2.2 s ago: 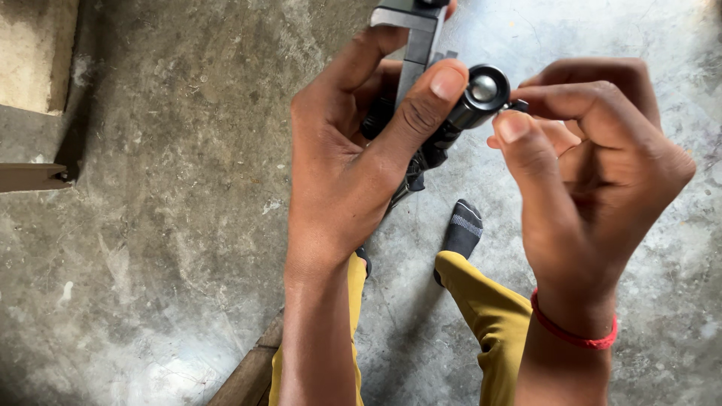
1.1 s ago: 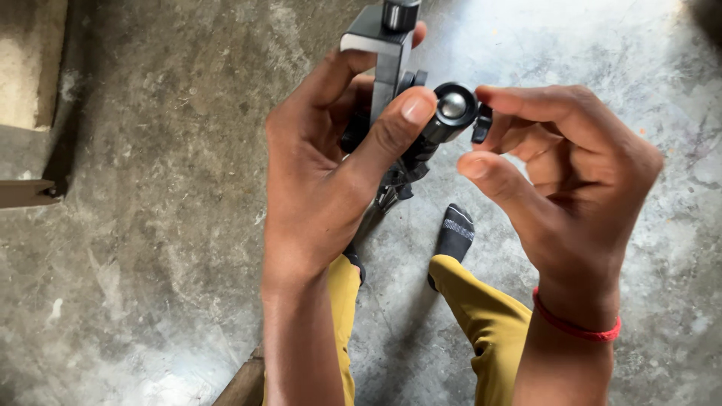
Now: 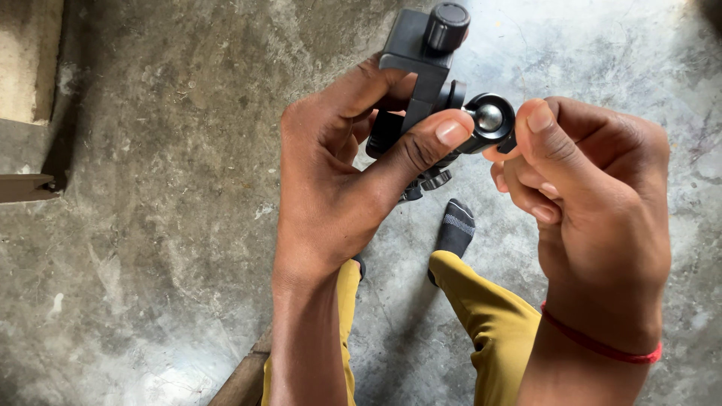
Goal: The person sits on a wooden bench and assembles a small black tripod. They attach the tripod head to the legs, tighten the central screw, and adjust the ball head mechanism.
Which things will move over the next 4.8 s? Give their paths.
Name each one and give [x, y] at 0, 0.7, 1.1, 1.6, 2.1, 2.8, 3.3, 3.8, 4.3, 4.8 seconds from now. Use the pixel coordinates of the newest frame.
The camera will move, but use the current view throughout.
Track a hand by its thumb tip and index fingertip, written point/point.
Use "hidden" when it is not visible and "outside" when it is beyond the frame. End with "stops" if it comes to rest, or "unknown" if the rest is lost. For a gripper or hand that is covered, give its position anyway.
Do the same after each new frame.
black tripod with ball head and phone clamp: [483, 120] [474, 105] [413, 124] [420, 132] [454, 129] [480, 137] [484, 138] [483, 128] [466, 117] [512, 110]
left hand: [463, 127]/[442, 96] [443, 98]/[432, 53] [379, 77]/[392, 110] [399, 75]/[419, 76] [418, 81]/[453, 83] [457, 68]/[482, 89] [448, 100]/[458, 96] [453, 93]/[450, 124] [430, 89]/[425, 65] [469, 90]/[483, 59]
right hand: [535, 104]/[513, 164] [496, 115]/[527, 85] [429, 141]/[466, 117] [428, 158]/[465, 134] [476, 153]/[508, 131] [518, 162]/[549, 136] [513, 149]/[533, 158] [519, 146]/[516, 162] [457, 179]/[506, 109] [490, 128]/[520, 70]

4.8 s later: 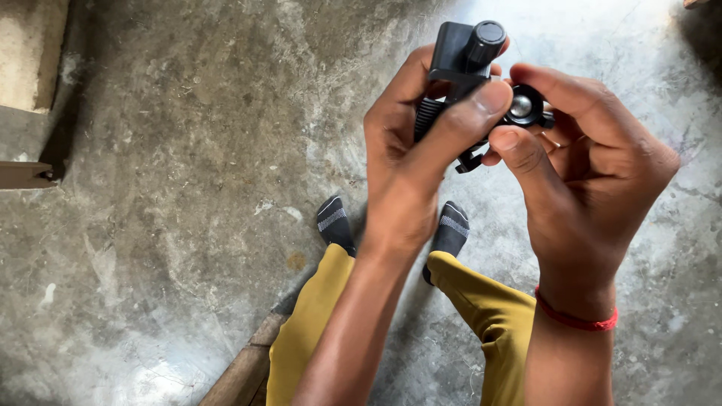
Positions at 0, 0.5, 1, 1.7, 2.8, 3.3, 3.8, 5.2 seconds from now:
black tripod with ball head and phone clamp: [519, 107] [479, 119] [474, 131] [475, 121] [461, 135] [462, 127] [469, 114] [481, 130]
left hand: [485, 85]/[495, 61] [423, 49]/[453, 107] [421, 72]/[462, 111] [420, 56]/[455, 99] [415, 82]/[403, 107] [413, 70]/[414, 76] [417, 82]/[425, 74] [451, 65]/[447, 85]
right hand: [497, 123]/[526, 74] [465, 129]/[483, 82] [464, 138]/[478, 112] [473, 142]/[485, 90] [486, 144]/[494, 133] [493, 137]/[494, 129] [507, 121]/[503, 130] [518, 143]/[493, 144]

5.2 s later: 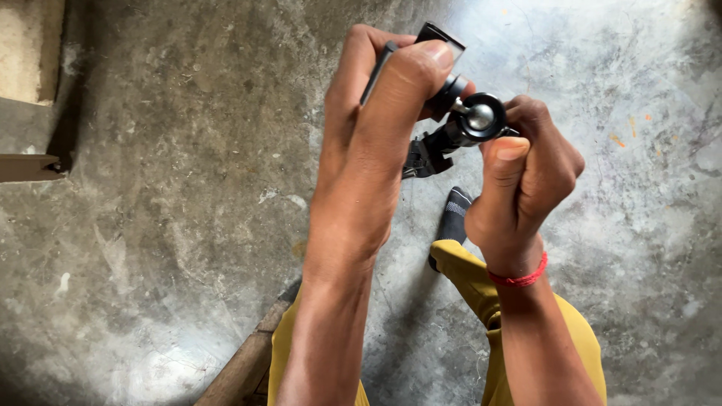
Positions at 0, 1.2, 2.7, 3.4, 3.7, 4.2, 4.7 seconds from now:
black tripod with ball head and phone clamp: [472, 120] [475, 104] [474, 135] [467, 152] [462, 150] [483, 138] [515, 135]
left hand: [429, 51]/[431, 72] [429, 82]/[420, 38] [424, 135]/[423, 41] [430, 93]/[422, 94] [410, 39]/[386, 120] [445, 114]/[460, 56] [487, 107]/[468, 22]
right hand: [513, 133]/[490, 132] [525, 111]/[495, 169] [434, 156]/[467, 101] [426, 168]/[441, 144] [420, 161]/[442, 136] [520, 119]/[473, 116] [570, 121]/[507, 140]

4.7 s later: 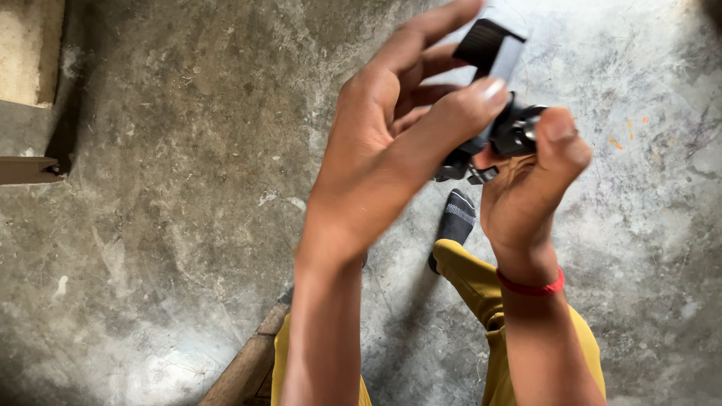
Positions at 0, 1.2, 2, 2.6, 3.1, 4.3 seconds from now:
black tripod with ball head and phone clamp: [511, 129] [500, 121] [507, 116] [438, 135] [459, 126] [467, 135]
left hand: [484, 99]/[464, 14] [466, 72]/[480, 49] [467, 88]/[467, 50] [359, 37]/[439, 67] [374, 66]/[454, 64] [417, 96]/[451, 65]
right hand: [566, 114]/[503, 134] [547, 111]/[524, 129] [539, 109]/[528, 130] [477, 122]/[457, 135] [501, 109]/[489, 129] [478, 120]/[492, 119]

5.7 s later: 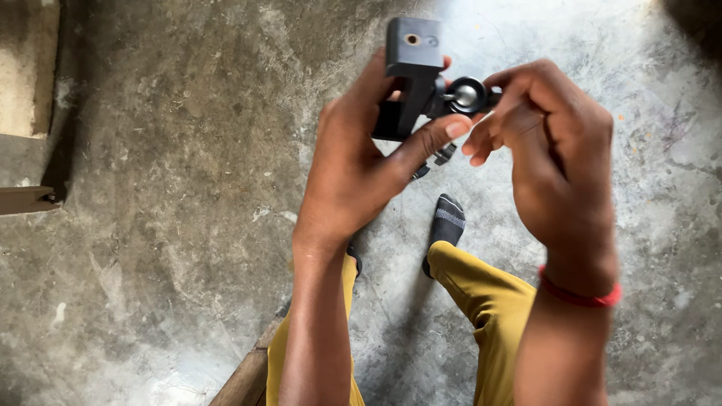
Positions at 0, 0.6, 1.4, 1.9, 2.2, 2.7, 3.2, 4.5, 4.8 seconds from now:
black tripod with ball head and phone clamp: [455, 97] [465, 123] [447, 127] [429, 116] [424, 110] [425, 110] [424, 103] [414, 91] [445, 101]
left hand: [467, 128]/[434, 62] [479, 161]/[458, 74] [460, 147]/[451, 118] [443, 131]/[429, 109] [439, 124]/[424, 102] [439, 121]/[420, 105] [438, 114]/[422, 93] [438, 104]/[398, 82] [470, 112]/[423, 86]
right hand: [508, 93]/[485, 96] [490, 137]/[490, 112] [463, 146]/[473, 150] [447, 131]/[461, 136] [438, 123]/[445, 117] [443, 124]/[443, 113] [447, 116]/[443, 110] [507, 84]/[463, 104] [491, 91]/[479, 149]

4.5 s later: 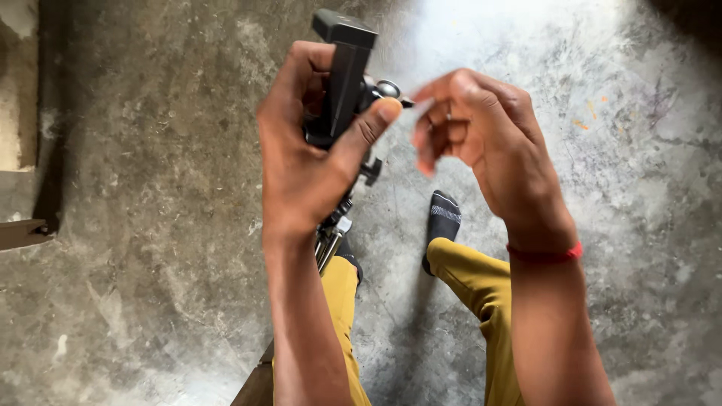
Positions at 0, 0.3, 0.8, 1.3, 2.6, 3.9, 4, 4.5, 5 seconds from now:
black tripod with ball head and phone clamp: [371, 94] [399, 100] [421, 92] [410, 99] [399, 98] [392, 78] [386, 79] [383, 91] [381, 99]
left hand: [396, 104]/[354, 86] [422, 109]/[373, 88] [438, 115]/[376, 72] [427, 127]/[369, 78] [410, 119]/[381, 94] [404, 100]/[373, 76] [401, 97]/[368, 76] [396, 111]/[362, 67] [395, 120]/[363, 61]
right hand: [458, 78]/[420, 102] [443, 86]/[440, 145] [480, 85]/[472, 140] [465, 106]/[457, 142] [442, 116]/[448, 98] [437, 106]/[435, 88] [437, 105]/[423, 88] [445, 117]/[409, 66] [399, 95]/[408, 58]

